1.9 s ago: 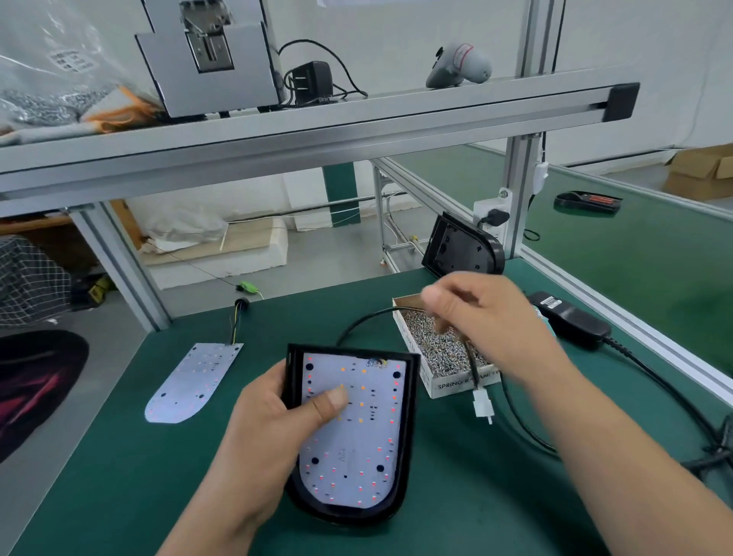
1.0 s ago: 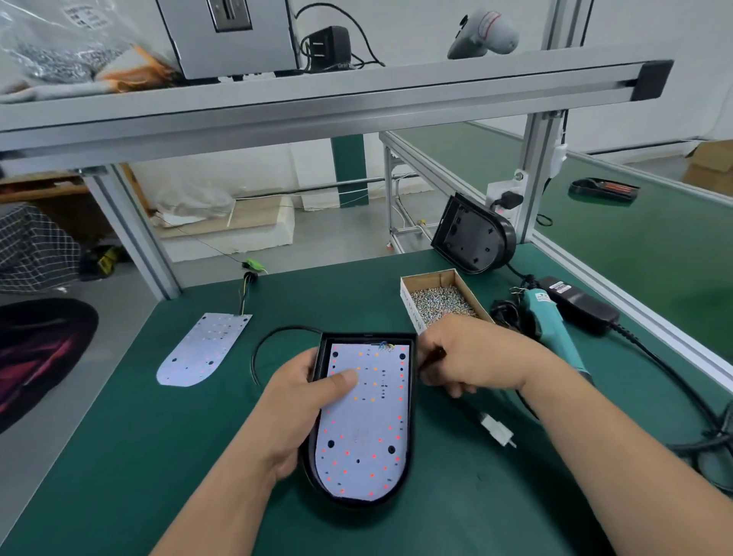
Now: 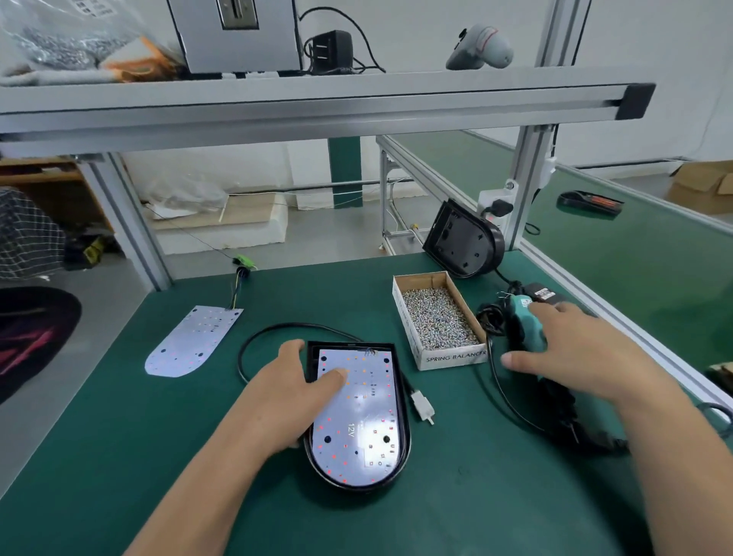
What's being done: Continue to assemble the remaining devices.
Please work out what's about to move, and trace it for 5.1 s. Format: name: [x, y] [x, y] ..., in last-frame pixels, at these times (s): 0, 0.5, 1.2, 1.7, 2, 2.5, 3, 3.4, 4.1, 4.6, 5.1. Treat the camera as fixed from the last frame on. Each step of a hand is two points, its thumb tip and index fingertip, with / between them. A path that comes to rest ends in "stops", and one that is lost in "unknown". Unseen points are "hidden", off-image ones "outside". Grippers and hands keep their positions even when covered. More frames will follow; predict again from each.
black lamp housing with LED board and cable: [356, 415] [382, 427] stops
teal electric screwdriver: [536, 342] [558, 324] [562, 303] [561, 299] [518, 297] [484, 287] [517, 292] [510, 296] [508, 298] [497, 312] [500, 315]
small silver screws: hidden hidden hidden [398, 283] [379, 341] [389, 370] [418, 397] [421, 399] [423, 405] [411, 400] [412, 392]
left hand: [341, 370]/[307, 342] [363, 315]/[360, 303] [428, 324]/[432, 333] [412, 280]/[415, 279] [387, 348]/[389, 350] [385, 371]/[398, 366] [423, 417]/[425, 396] [421, 418]/[425, 398] [419, 420]/[426, 404] [401, 403]/[403, 389] [384, 387]/[400, 370]
right hand: [499, 357]/[530, 308] [543, 330]/[542, 334] [553, 297]/[534, 297] [546, 275]/[531, 280] [490, 280]/[495, 283] [536, 253]/[480, 260] [566, 256]/[497, 263] [561, 258]/[496, 271] [557, 257]/[493, 271] [541, 273]/[487, 287] [537, 278]/[490, 290]

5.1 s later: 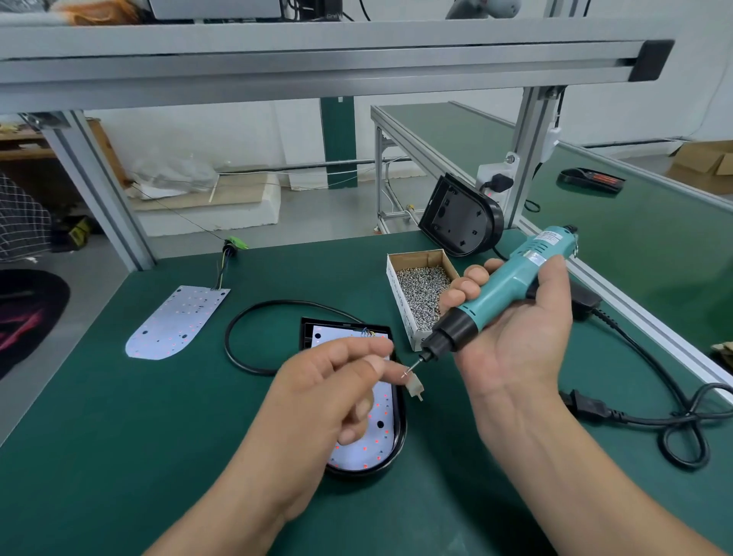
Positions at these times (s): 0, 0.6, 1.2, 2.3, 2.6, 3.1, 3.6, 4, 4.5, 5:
black lamp housing with LED board and cable: [376, 418] [349, 397] [349, 397] [331, 410] [324, 417] [328, 432] [356, 431] stops
teal electric screwdriver: [504, 289] [482, 295] [442, 303] [395, 306] [391, 307] [472, 268] [477, 285] [476, 286] [488, 272] [493, 271]
small silver screws: [405, 374] [391, 393] [356, 430] [326, 454] [329, 454] [337, 470] stops
left hand: [375, 369]/[392, 351] [346, 361]/[321, 382] [334, 373]/[336, 376] [338, 374]/[316, 385] [342, 375]/[303, 376] [351, 352]/[314, 388] [304, 344]/[318, 317] [343, 336]/[354, 351] [369, 378]/[377, 362] [375, 382]/[382, 368]
right hand: [541, 252]/[490, 266] [518, 257]/[466, 276] [464, 272]/[415, 296] [384, 315]/[349, 310] [367, 319]/[342, 319] [478, 249]/[447, 252] [490, 252]/[461, 265] [491, 250]/[459, 261] [521, 239]/[473, 248] [522, 242]/[475, 247]

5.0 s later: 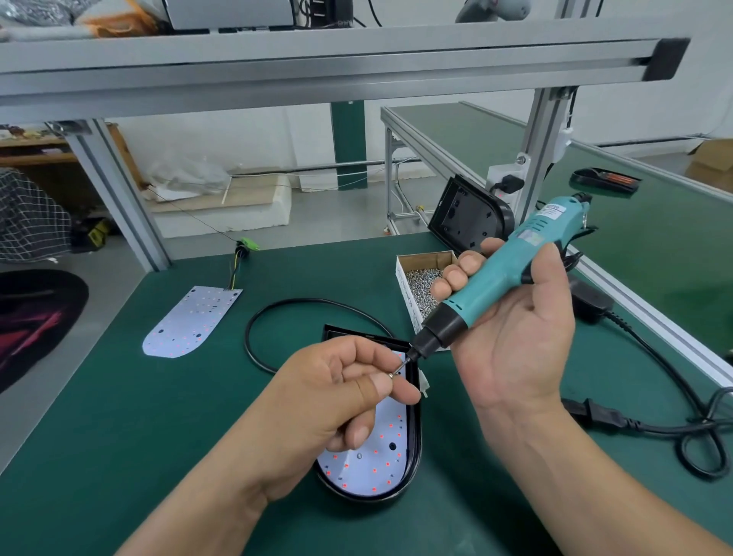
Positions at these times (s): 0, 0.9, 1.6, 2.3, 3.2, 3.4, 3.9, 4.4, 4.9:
black lamp housing with LED board and cable: [380, 438] [380, 438] [380, 438] [350, 436] [343, 438] [342, 438] stops
teal electric screwdriver: [502, 273] [501, 270] [499, 286] [510, 281] [472, 277] [463, 277] [429, 268] [433, 264] [473, 273]
left hand: [384, 382]/[391, 368] [378, 384]/[390, 371] [318, 316]/[325, 329] [358, 387]/[331, 364] [356, 384]/[336, 370] [356, 383]/[335, 371] [359, 384]/[336, 369] [356, 385]/[333, 370] [266, 327]/[278, 307]
right hand: [531, 244]/[484, 249] [517, 243]/[476, 254] [523, 252]/[486, 265] [532, 250]/[496, 261] [479, 257]/[451, 266] [469, 258]/[443, 265] [414, 267]/[395, 269] [393, 293]/[390, 264] [460, 259]/[445, 252]

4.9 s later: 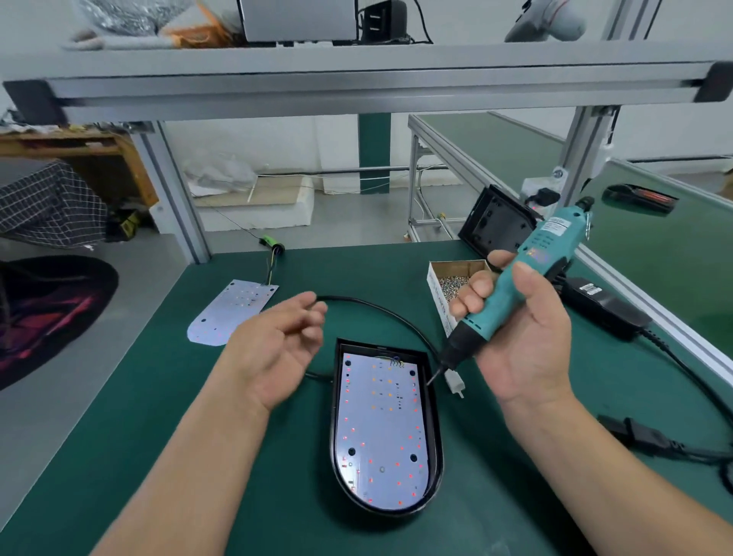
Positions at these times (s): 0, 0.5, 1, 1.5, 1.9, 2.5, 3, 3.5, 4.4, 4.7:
black lamp housing with LED board and cable: [385, 428] [385, 428] [385, 428] [385, 428] [385, 428] [385, 428] [385, 428] [385, 428] [395, 429] [434, 438]
teal electric screwdriver: [517, 283] [515, 288] [510, 290] [512, 280] [536, 268] [531, 272] [537, 269] [543, 268] [519, 278] [514, 278]
left hand: [308, 323]/[319, 304] [283, 320]/[289, 297] [310, 290]/[320, 291] [377, 340]/[394, 334] [400, 352]/[417, 345] [400, 362]/[416, 353] [399, 363]/[419, 338] [399, 359]/[423, 326] [368, 400]/[379, 371] [403, 411]/[418, 373]
right hand: [505, 269]/[489, 261] [506, 270]/[490, 268] [497, 276]/[483, 273] [542, 252]/[495, 260] [568, 246]/[519, 253] [561, 251]/[515, 257] [562, 255]/[517, 254] [560, 255]/[514, 254] [543, 256]/[503, 263] [530, 260]/[494, 264]

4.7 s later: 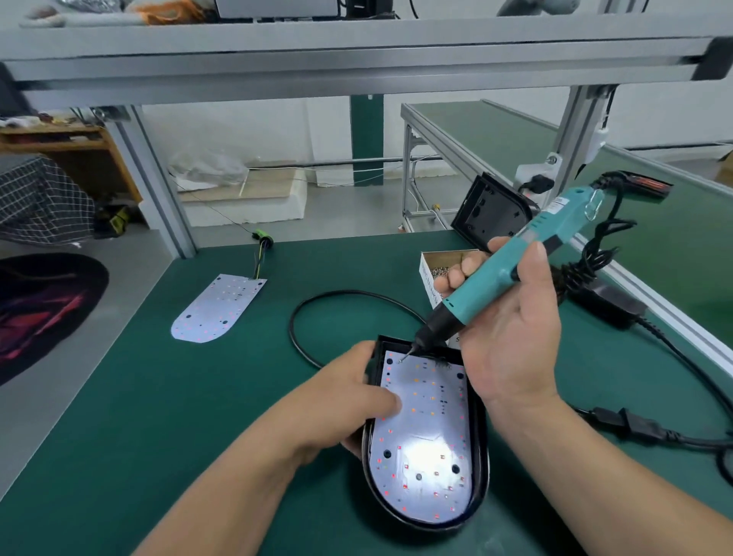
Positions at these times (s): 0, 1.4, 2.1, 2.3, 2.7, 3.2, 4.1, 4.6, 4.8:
black lamp housing with LED board and cable: [425, 433] [428, 441] [431, 439] [429, 428] [408, 399] [384, 404] [316, 325] [310, 314] [371, 347]
teal electric screwdriver: [506, 266] [453, 261] [482, 248] [552, 244] [554, 306] [553, 318] [551, 340] stops
left hand: [393, 406]/[409, 367] [395, 406]/[407, 368] [401, 404]/[413, 366] [396, 397]/[408, 364] [378, 362]/[396, 340] [352, 362]/[347, 367] [297, 310]/[295, 313] [310, 310]/[325, 308] [337, 324]/[353, 319]
right hand: [523, 246]/[486, 252] [434, 268]/[416, 265] [451, 264]/[428, 234] [532, 224]/[521, 221] [517, 300]/[544, 310] [462, 285]/[452, 270] [427, 335]/[418, 328] [420, 332]/[410, 321] [418, 315]/[404, 331]

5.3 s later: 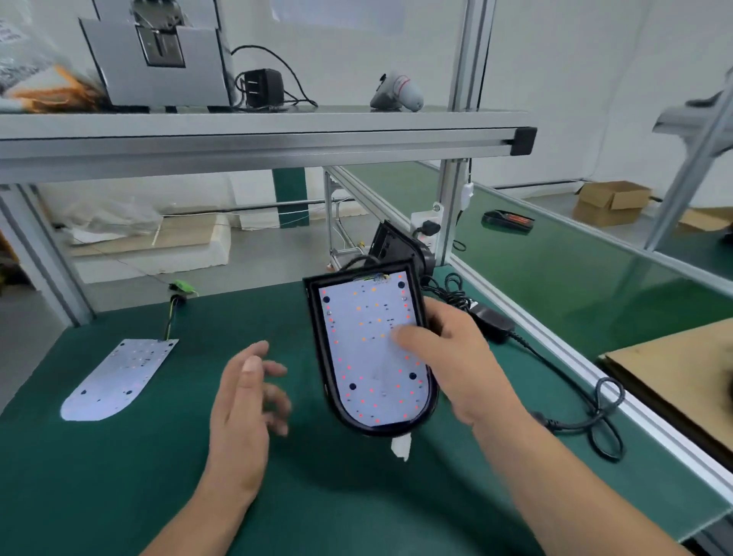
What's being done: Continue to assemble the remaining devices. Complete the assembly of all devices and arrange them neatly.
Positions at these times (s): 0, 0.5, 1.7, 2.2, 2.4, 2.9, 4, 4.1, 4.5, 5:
black lamp housing with LED board and cable: [371, 347] [693, 311] hidden hidden hidden hidden hidden hidden hidden hidden
white LED board with wires: [118, 378] [118, 378] [118, 378] [118, 378] [118, 378] [118, 378] [118, 378] [118, 378] [140, 376] [145, 453]
empty black lamp housing: [401, 248] [401, 248] [401, 248] [392, 255] [390, 257] [391, 239] [332, 434] stops
left hand: [250, 359]/[271, 345] [286, 373]/[309, 379] [295, 374]/[310, 382] [302, 377]/[310, 375] [304, 380]/[310, 377] [301, 379]/[309, 374] [203, 363]/[211, 349] [190, 365]/[196, 349] [191, 361]/[196, 340] [264, 365]/[253, 389]
right hand: [398, 337]/[384, 324] [724, 310]/[718, 307] [431, 253]/[434, 248] [416, 238]/[413, 239] [413, 239]/[415, 244] [411, 221]/[407, 217] [207, 303]/[211, 314] [165, 308]/[166, 304] [216, 321]/[219, 331] [278, 303]/[282, 313]

